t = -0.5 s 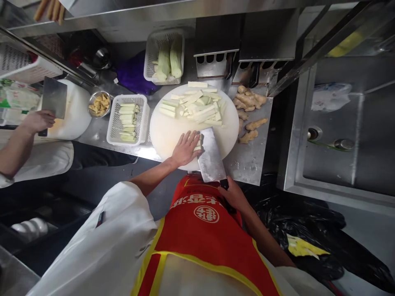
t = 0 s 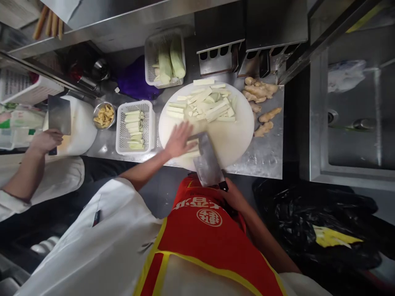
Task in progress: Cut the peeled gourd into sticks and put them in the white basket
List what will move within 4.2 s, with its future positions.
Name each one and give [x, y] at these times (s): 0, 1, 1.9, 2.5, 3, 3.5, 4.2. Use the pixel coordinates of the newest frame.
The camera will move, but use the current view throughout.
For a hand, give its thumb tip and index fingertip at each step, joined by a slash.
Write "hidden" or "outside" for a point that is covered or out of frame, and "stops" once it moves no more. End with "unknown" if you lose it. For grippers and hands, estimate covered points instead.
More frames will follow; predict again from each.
steel cleaver with black handle: [208, 162] [207, 163] [193, 140] [191, 140] [175, 141] [172, 142] [171, 140]
bunch of neatly cut gourd sticks: [191, 148] [185, 137] [183, 135] stops
small bunch of gourd sticks: [177, 110] [183, 124] [179, 127] stops
left hand: [195, 142]/[192, 123] [190, 148]/[190, 129] [186, 131]/[179, 115] [185, 139]/[183, 122] [162, 126]/[164, 126] [168, 127]/[170, 127] [170, 127]/[172, 128]
right hand: [218, 190]/[219, 187] [206, 192]/[212, 192] [198, 172]/[199, 162] [196, 173]/[196, 161] [179, 175]/[182, 166] [175, 174]/[179, 165] [175, 174]/[177, 170]

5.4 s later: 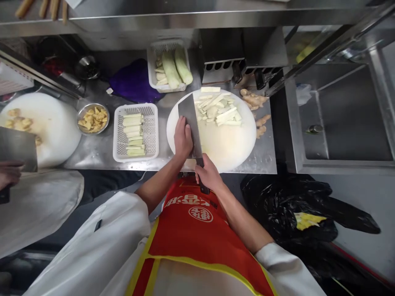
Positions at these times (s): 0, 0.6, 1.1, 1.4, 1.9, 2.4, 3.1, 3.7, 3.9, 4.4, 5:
steel cleaver with black handle: [193, 132] [259, 159] [223, 164] [208, 156] [161, 155] [140, 151] [203, 156] [251, 159] [254, 153] [239, 124] [224, 125]
bunch of neatly cut gourd sticks: [193, 138] [193, 138] [196, 140] [196, 142] [148, 141] [132, 136] [135, 137] [147, 118] stops
pile of pale gourd trimmings: [218, 109] [218, 109] [218, 109] [218, 109] [218, 109] [218, 109] [218, 109] [218, 109] [218, 109] [228, 112] [218, 115]
left hand: [188, 124]/[187, 115] [245, 130]/[245, 131] [201, 143]/[197, 127] [206, 157]/[200, 134] [158, 151]/[155, 132] [136, 146]/[141, 126] [146, 136]/[134, 124] [161, 122]/[146, 108] [209, 102]/[202, 84] [236, 111]/[227, 94] [236, 114]/[232, 100]
right hand: [195, 166]/[197, 163] [251, 190]/[256, 190] [227, 191]/[229, 191] [210, 182]/[214, 181] [168, 177]/[171, 173] [144, 170]/[148, 166] [207, 188]/[210, 187] [244, 188]/[247, 189] [249, 178]/[251, 180] [234, 149]/[237, 148] [210, 146]/[214, 146]

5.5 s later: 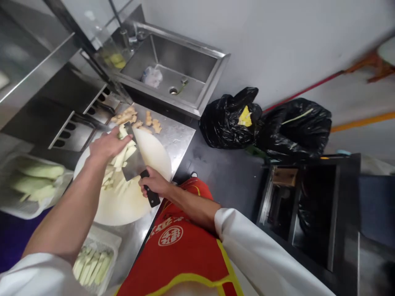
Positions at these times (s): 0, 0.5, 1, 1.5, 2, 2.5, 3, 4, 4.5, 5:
steel cleaver with black handle: [135, 160] [216, 117] [324, 113] [328, 118] [255, 105] [153, 165] [137, 174] [244, 126] [327, 124] [279, 121]
pile of pale gourd trimmings: [122, 154] [174, 112] [269, 122] [271, 138] stops
handful of gourd scraps: hidden hidden hidden hidden [127, 177] [120, 186] [133, 175] [251, 120] [323, 116] hidden
left hand: [131, 134]/[116, 127] [218, 96]/[200, 84] [325, 111]/[313, 105] [273, 112]/[270, 116] [154, 176]/[145, 179] [132, 183]/[122, 178] [142, 174]/[130, 171] [251, 126]/[242, 116] [319, 133]/[318, 133] [282, 116]/[276, 116]
right hand: [136, 184]/[141, 174] [217, 136]/[215, 133] [313, 125]/[314, 125] [314, 122]/[310, 127] [252, 127]/[253, 130] [170, 178]/[176, 178] [157, 193]/[161, 192] [247, 146]/[246, 150] [329, 130]/[328, 134] unknown

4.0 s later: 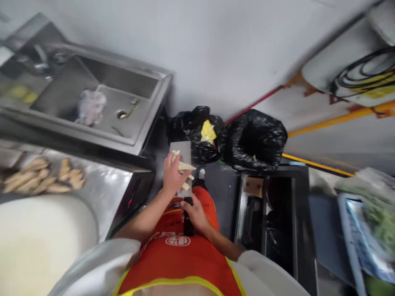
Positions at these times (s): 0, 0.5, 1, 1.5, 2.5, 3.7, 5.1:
steel cleaver with black handle: [182, 170] [276, 147] [222, 157] [138, 173] hidden outside outside
handful of gourd scraps: [183, 169] [273, 136] hidden hidden hidden hidden hidden
left hand: [191, 169]/[182, 155] [274, 151]/[274, 149] [234, 140]/[231, 137] [184, 252]/[182, 251] outside outside outside
right hand: [181, 202]/[184, 202] [277, 156]/[277, 159] unknown

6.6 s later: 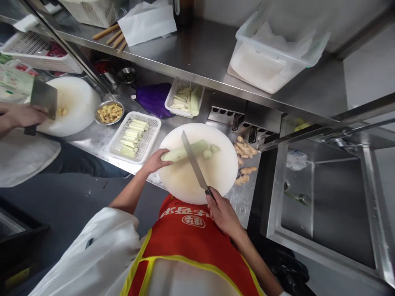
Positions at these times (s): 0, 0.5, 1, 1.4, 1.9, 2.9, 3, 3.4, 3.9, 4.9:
steel cleaver with black handle: [194, 163] [187, 167] [188, 164] [187, 164] [187, 164] [183, 162] [194, 163] [220, 170] [217, 168] [213, 154]
long peeled gourd: [184, 151] [183, 152] [183, 150] [183, 152] [184, 150] [195, 150] stops
short peeled gourd section: hidden hidden hidden hidden hidden [162, 143] [167, 134] [189, 141] [187, 144] [191, 142]
left hand: [171, 163]/[168, 151] [176, 162]/[177, 156] [174, 162]/[179, 158] [172, 150]/[178, 153] [174, 157]/[180, 156] [165, 151]/[165, 139] [170, 142]/[168, 130] [189, 147]/[189, 137] [177, 131]/[184, 140] [196, 154]/[188, 138]
right hand: [208, 195]/[202, 189] [200, 197]/[197, 192] [199, 195]/[196, 191] [199, 194]/[196, 190] [199, 195]/[197, 190] [196, 192]/[193, 190] [204, 198]/[200, 193] [223, 205]/[219, 200] [224, 202]/[218, 196] [228, 185]/[222, 182]

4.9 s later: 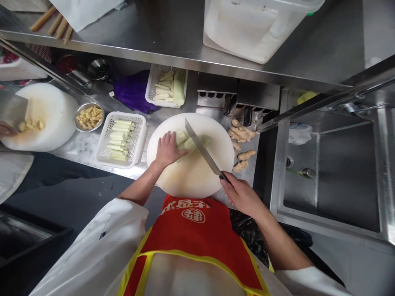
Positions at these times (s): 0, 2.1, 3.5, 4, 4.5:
steel cleaver with black handle: [203, 149] [231, 167] outside outside [272, 237]
long peeled gourd: [187, 146] [178, 151] stops
short peeled gourd section: [180, 137] [171, 137] stops
gourd end pieces: [206, 141] [211, 141] outside hidden hidden
left hand: [187, 149]/[176, 133] [214, 141]/[212, 134] outside outside [181, 157]/[175, 142]
right hand: [221, 181]/[216, 177] [230, 195]/[232, 194] outside unknown

